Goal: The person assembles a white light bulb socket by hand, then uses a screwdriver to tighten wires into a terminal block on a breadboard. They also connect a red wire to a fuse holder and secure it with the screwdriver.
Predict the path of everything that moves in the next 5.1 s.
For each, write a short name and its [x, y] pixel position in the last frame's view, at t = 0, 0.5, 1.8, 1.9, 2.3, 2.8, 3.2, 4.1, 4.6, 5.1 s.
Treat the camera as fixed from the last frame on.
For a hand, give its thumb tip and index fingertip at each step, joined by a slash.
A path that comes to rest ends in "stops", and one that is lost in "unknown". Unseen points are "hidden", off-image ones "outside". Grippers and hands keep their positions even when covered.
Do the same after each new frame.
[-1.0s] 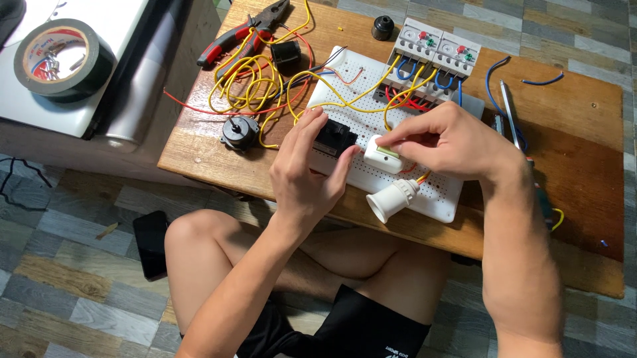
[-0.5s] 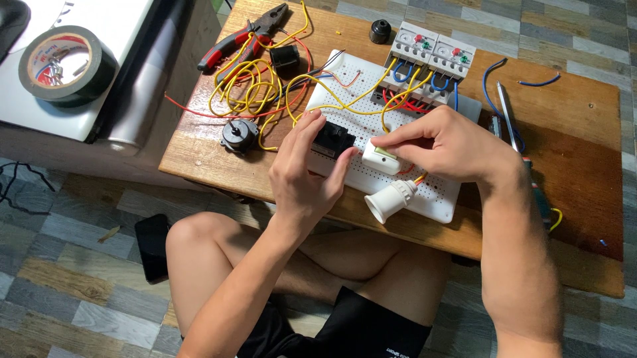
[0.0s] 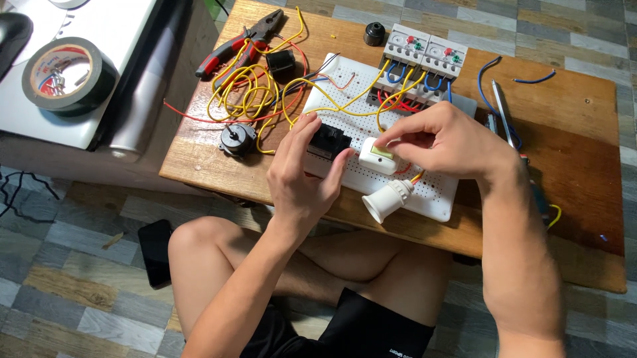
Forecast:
green-handled screwdriver: [518, 151] [518, 151] [518, 151] [519, 154] [565, 161] [571, 170] [521, 183] stops
short yellow wire: [557, 215] [557, 215] [557, 215] [557, 215] [557, 215] [557, 215] [557, 215] [519, 185] [420, 136] [462, 146]
left hand: [352, 150]/[320, 119] [352, 150]/[320, 120] [243, 245]/[235, 240] [249, 249]/[241, 224] [250, 249]/[245, 229] [252, 248]/[247, 227] [251, 247]/[248, 230] [252, 249]/[247, 228] [253, 245]/[247, 229] [258, 243]/[252, 226]
right hand: [393, 152]/[375, 151] [391, 148]/[369, 153] [539, 146]/[556, 141] [524, 172]/[546, 161] [574, 189]/[580, 184] [572, 191]/[577, 187] [585, 200]/[576, 193] [540, 161]/[540, 152] [416, 114]/[414, 101] [462, 124]/[462, 119]

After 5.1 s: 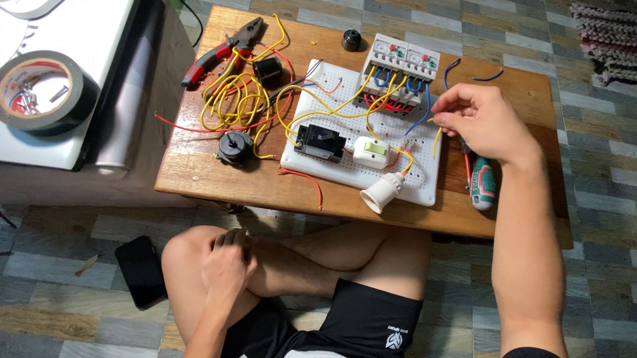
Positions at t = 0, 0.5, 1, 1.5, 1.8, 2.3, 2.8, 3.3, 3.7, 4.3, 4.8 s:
short red wire: [310, 178] [310, 178] [310, 178] [314, 197] [323, 219] [405, 108] [412, 96] [410, 100] [420, 97] [422, 98] [425, 97]
left hand: [253, 247]/[245, 232] [254, 247]/[247, 230] [255, 250]/[247, 241] [257, 250]/[247, 240] [278, 244]/[277, 237] [429, 117]/[424, 130] [424, 107]/[416, 110] [424, 107]/[416, 112] [433, 102]/[433, 107] [435, 99]/[426, 110] [434, 94]/[424, 109]
right hand: [435, 119]/[435, 114] [459, 121]/[461, 102] [408, 155]/[402, 154] [327, 210]/[325, 214] [357, 236]/[352, 232] [426, 151]/[429, 149] [447, 74]/[445, 77] [433, 86]/[438, 81] [436, 84]/[444, 72] [447, 76]/[444, 67] [442, 86]/[450, 76]

